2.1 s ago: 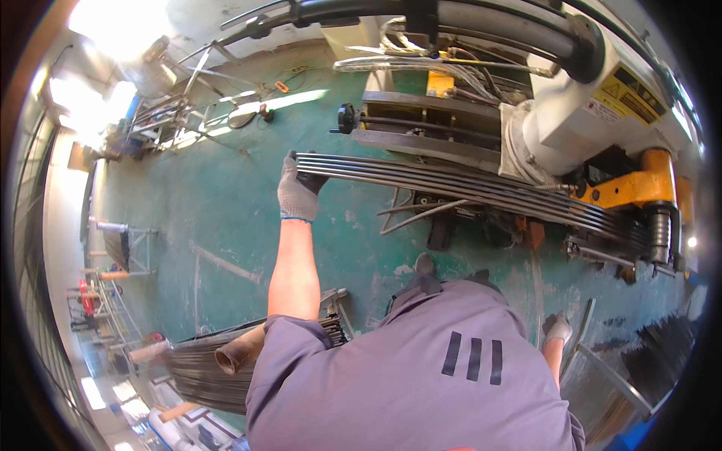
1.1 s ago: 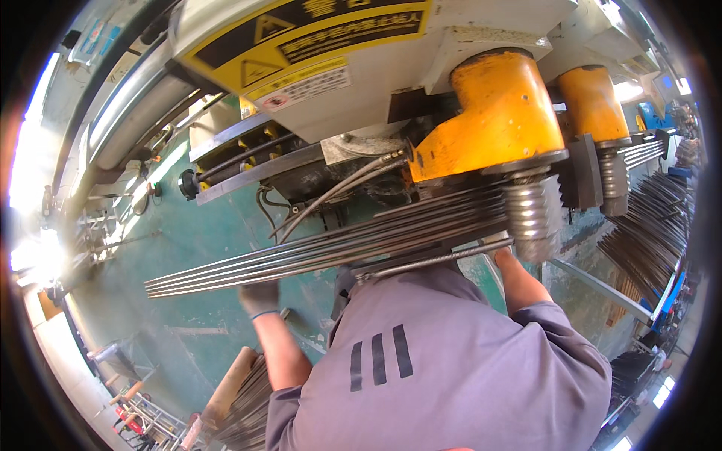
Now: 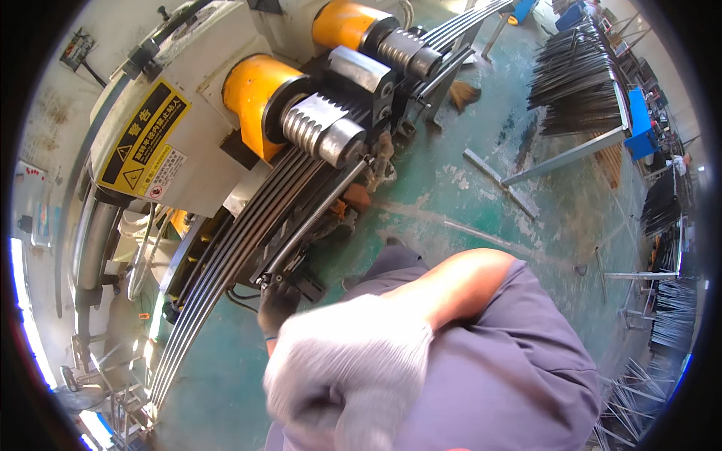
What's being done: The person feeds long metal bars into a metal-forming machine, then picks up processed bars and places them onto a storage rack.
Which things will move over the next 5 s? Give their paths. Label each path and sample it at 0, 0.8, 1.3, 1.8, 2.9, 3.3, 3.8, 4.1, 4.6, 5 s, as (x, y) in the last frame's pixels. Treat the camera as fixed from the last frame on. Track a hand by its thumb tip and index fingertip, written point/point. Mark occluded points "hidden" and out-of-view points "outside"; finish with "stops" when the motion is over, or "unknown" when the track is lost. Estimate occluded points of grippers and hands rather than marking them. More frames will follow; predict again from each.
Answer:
bundle of long metal bars: (296, 175) (306, 160) (414, 92) (426, 86) (419, 87) (418, 88) (411, 101) (432, 85) (423, 91) (446, 101)
left hand: (293, 298)/(294, 292) (139, 329)/(143, 281) unknown
right hand: outside/(352, 408) (402, 99)/(394, 100) (380, 78)/(375, 73) (372, 73)/(369, 67) (369, 74)/(368, 67) (368, 79)/(366, 69) (365, 95)/(359, 95) (361, 97)/(359, 96) (359, 97)/(354, 94) (362, 108)/(358, 105)

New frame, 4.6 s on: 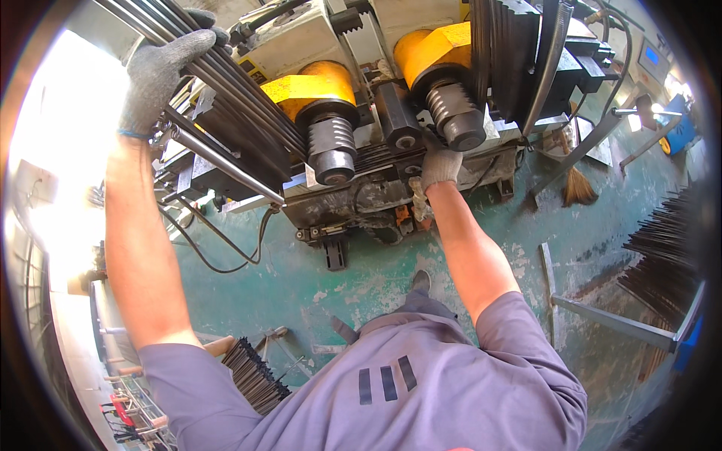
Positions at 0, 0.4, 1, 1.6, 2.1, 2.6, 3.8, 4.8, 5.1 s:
bundle of long metal bars: (375, 159) (390, 170) (613, 374) (689, 307) hidden hidden hidden hidden hidden
left hand: (210, 31)/(213, 20) (178, 63)/(186, 58) (437, 318)/(446, 300) (573, 338)/(574, 327) (507, 371)/(503, 363) (378, 434)/(374, 427) (293, 435)/(296, 431) (281, 433)/(282, 429) (280, 429)/(280, 425)
right hand: (425, 132)/(426, 126) (420, 143)/(422, 138) (628, 346)/(627, 344) unknown

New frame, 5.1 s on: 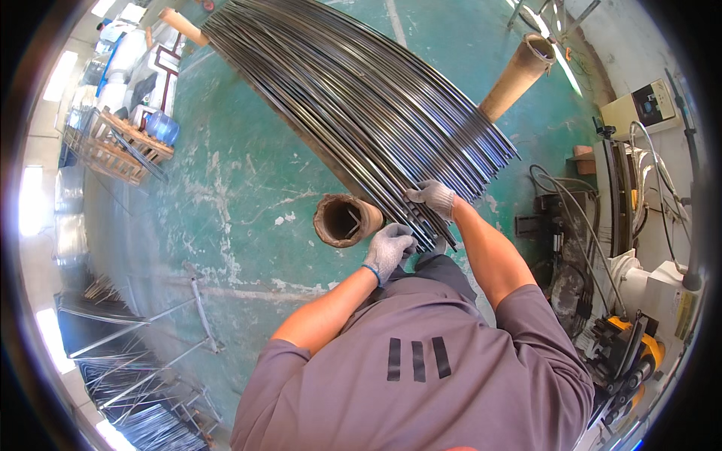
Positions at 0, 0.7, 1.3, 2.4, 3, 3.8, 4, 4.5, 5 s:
bundle of long metal bars: (344, 147) (371, 166) (424, 241) (600, 331) (616, 321) (617, 323) (622, 327) (622, 321) (635, 291)
left hand: (410, 240)/(412, 235) (412, 203)/(419, 202) (458, 235)/(459, 242) (657, 264)/(654, 261) (655, 240)/(651, 246) (650, 265)/(649, 273) (653, 241)/(653, 249) (647, 283)/(644, 284) (645, 162)/(647, 171)
right hand: (406, 195)/(409, 196) (480, 300)/(492, 298) (522, 372)/(525, 373) (582, 403)/(582, 400) (609, 372)/(609, 371) (608, 385)/(606, 376) (580, 391)/(578, 383) (577, 376)/(573, 371) (524, 374)/(521, 370)

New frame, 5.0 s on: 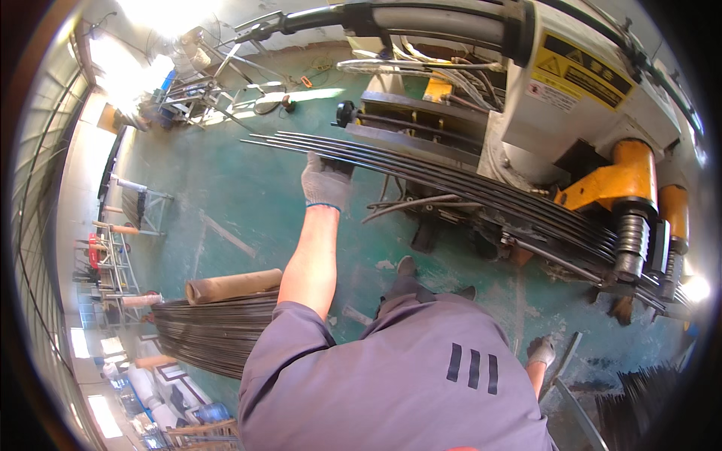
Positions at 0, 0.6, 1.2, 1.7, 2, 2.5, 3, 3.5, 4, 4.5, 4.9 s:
bundle of long metal bars: (496, 194) (407, 163) (389, 161) (369, 154) (378, 158) (475, 181) (559, 233) (584, 227) (584, 227) (588, 225) (636, 258)
left hand: (309, 152)/(326, 143) (242, 140)/(251, 136) (243, 133)/(255, 132) (267, 140)/(280, 134) (282, 136)/(289, 131) (265, 143)/(285, 137) (396, 225)/(408, 215) (449, 212)/(455, 209) (462, 214)/(473, 210) (464, 178)/(483, 168) (524, 82)/(511, 85)
right hand: (547, 332)/(540, 334) (526, 352)/(526, 355) (529, 315)/(523, 319) (511, 340)/(510, 338) (517, 324)/(510, 329) (513, 313)/(509, 317) (538, 310)/(534, 314) (547, 314)/(542, 317) (585, 308)/(582, 304) (638, 276)/(637, 268) (647, 271)/(640, 259)

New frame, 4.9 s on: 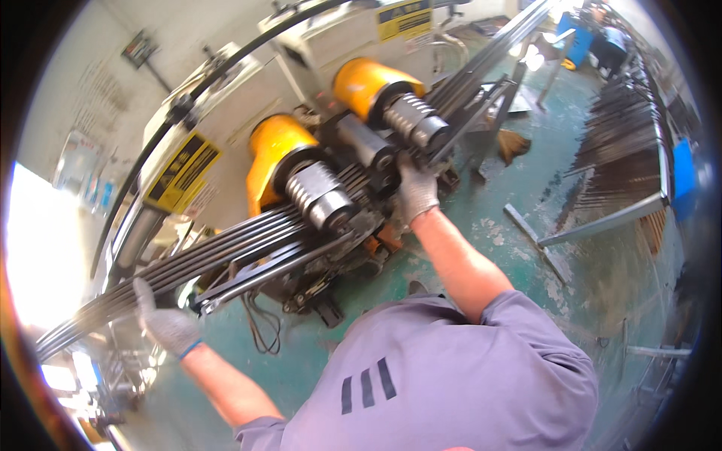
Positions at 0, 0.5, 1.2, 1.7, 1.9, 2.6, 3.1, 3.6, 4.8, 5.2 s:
bundle of long metal bars: (352, 183) (356, 176) (355, 180) (354, 181) (351, 183) (354, 182) (356, 187) (358, 184) (623, 239) (671, 201)
left hand: (138, 278)/(151, 269) (122, 151)/(133, 147) (204, 54)/(198, 47) (193, 28)/(187, 27) (193, 40)/(185, 33) (176, 79)/(174, 67) (183, 115)/(180, 89) (200, 93)/(184, 87) (455, 304)/(464, 294) (568, 257)/(566, 253)
right hand: (405, 150)/(397, 151) (386, 141)/(384, 134) (376, 138)/(380, 126) (380, 141)/(382, 130) (381, 140)/(383, 128) (382, 146)/(380, 139) (380, 159)/(379, 151) (378, 160)/(378, 155) (615, 218)/(615, 216) (669, 190)/(671, 191)

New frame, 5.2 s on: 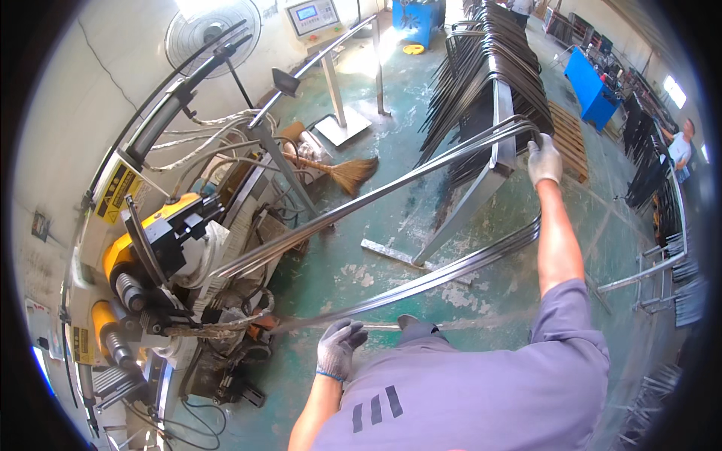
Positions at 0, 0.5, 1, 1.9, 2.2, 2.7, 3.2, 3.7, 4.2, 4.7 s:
left hand: (344, 330)/(349, 322) (370, 346)/(366, 343) outside outside outside outside outside outside outside outside
right hand: (528, 140)/(535, 137) (460, 165)/(463, 159) (356, 348)/(350, 340) outside outside outside outside outside (282, 375)/(281, 370) (227, 383)/(228, 381)

